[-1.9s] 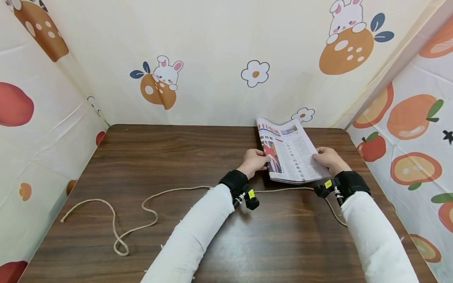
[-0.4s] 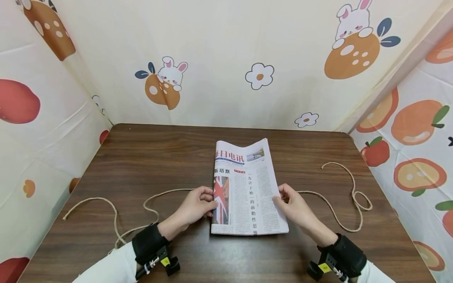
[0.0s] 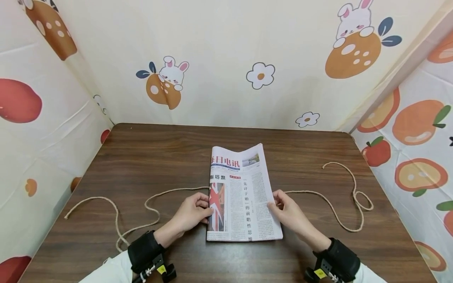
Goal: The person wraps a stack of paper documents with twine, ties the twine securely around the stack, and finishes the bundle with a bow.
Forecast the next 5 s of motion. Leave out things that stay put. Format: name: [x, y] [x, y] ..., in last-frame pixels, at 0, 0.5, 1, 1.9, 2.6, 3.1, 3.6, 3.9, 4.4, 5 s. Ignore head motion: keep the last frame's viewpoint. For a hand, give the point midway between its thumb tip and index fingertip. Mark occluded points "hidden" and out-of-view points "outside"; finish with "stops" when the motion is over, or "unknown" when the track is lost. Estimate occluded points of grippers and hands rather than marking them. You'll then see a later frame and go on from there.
beige twine: [205, 187] [205, 187] [205, 187] [205, 187] [205, 187] [203, 188] [202, 188] [200, 190] [201, 190] [222, 189]
left hand: [212, 207] [212, 212] [210, 211] [181, 214] [142, 219] [132, 238] [134, 229] [148, 214] [176, 199] [212, 191]
right hand: [270, 205] [269, 208] [271, 210] [275, 201] [273, 201] [272, 201] [270, 199] [265, 196] [254, 195] [234, 195]

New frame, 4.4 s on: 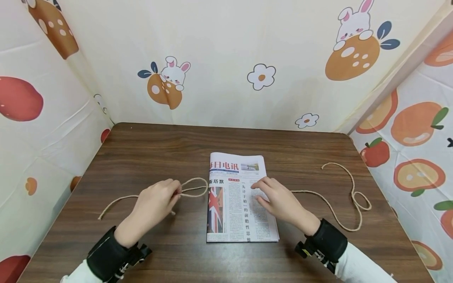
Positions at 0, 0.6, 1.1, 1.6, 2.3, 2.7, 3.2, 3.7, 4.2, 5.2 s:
beige twine: [206, 187] [225, 187] [231, 192] [233, 193] [240, 194] [241, 197] [241, 197] [242, 194] stops
left hand: [177, 197] [213, 191] [227, 193] [214, 191] [190, 193] [182, 196] [184, 188] [204, 176] [221, 176] [217, 185]
right hand: [254, 194] [235, 194] [235, 196] [248, 188] [267, 187] [274, 188] [279, 188] [275, 184] [258, 172] [289, 146]

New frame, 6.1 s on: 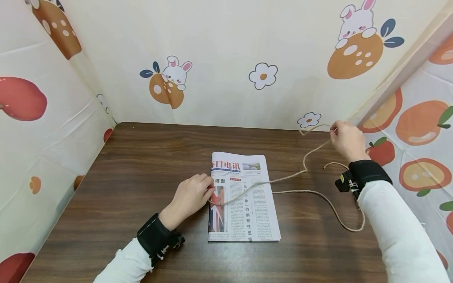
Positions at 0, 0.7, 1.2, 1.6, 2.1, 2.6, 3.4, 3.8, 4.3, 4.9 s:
beige twine: [253, 186] [254, 184] [253, 184] [253, 184] [254, 183] [253, 183] [253, 183] [253, 183] [253, 183] [263, 179]
left hand: [211, 189] [212, 191] [213, 192] [213, 193] [212, 194] [213, 195] [213, 194] [214, 193] [232, 177] [258, 179]
right hand: [336, 130] [331, 142] [346, 155] [361, 178] [365, 196] [366, 201] [377, 171] [368, 148] [323, 141] [272, 175]

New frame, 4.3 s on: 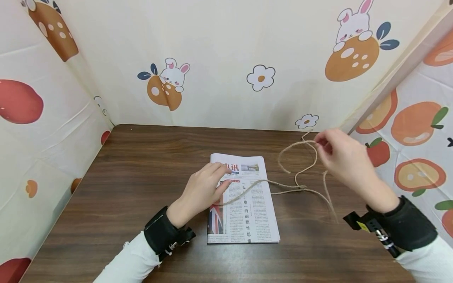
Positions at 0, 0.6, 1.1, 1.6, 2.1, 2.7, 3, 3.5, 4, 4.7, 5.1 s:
beige twine: [252, 186] [262, 181] [256, 186] [252, 187] [249, 189] [249, 188] [256, 182] [249, 187] [242, 195] [240, 185] [244, 188]
left hand: [231, 179] [256, 181] [251, 184] [234, 171] [214, 160] [196, 160] [181, 161] [152, 167] [140, 175] [156, 184] [195, 186]
right hand: [321, 143] [271, 177] [265, 187] [283, 192] [273, 223] [278, 219] [273, 194] [247, 168] [227, 173] [239, 175] [249, 178]

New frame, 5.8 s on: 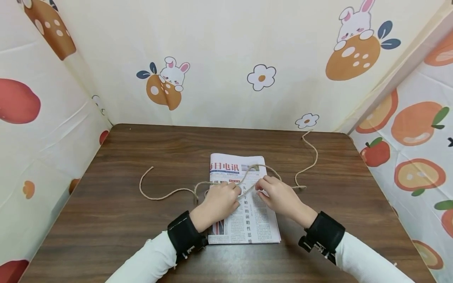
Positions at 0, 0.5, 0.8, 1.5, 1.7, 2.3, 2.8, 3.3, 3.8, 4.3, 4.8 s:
beige twine: [247, 191] [247, 191] [246, 186] [240, 177] [240, 175] [246, 181] [250, 183] [253, 185] stops
left hand: [238, 200] [234, 197] [233, 191] [226, 180] [225, 179] [219, 176] [214, 174] [208, 171] [210, 174] [212, 178] [212, 177]
right hand: [259, 193] [258, 204] [251, 204] [229, 194] [229, 191] [240, 204] [262, 212] [285, 216] [267, 206] [230, 201] [238, 213]

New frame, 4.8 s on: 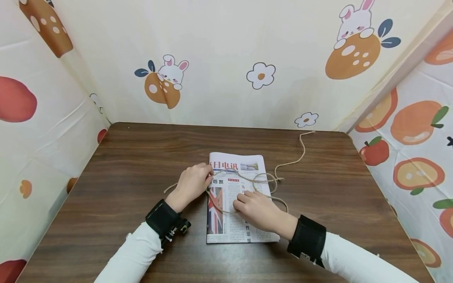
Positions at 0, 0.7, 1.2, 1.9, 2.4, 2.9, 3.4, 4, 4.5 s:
left hand: [211, 177] [208, 175] [206, 175] [215, 181] [239, 199] [249, 219] [245, 217] [237, 227] [202, 214]
right hand: [237, 212] [275, 227] [296, 223] [272, 226] [260, 221] [258, 217] [276, 190] [279, 182] [283, 184]

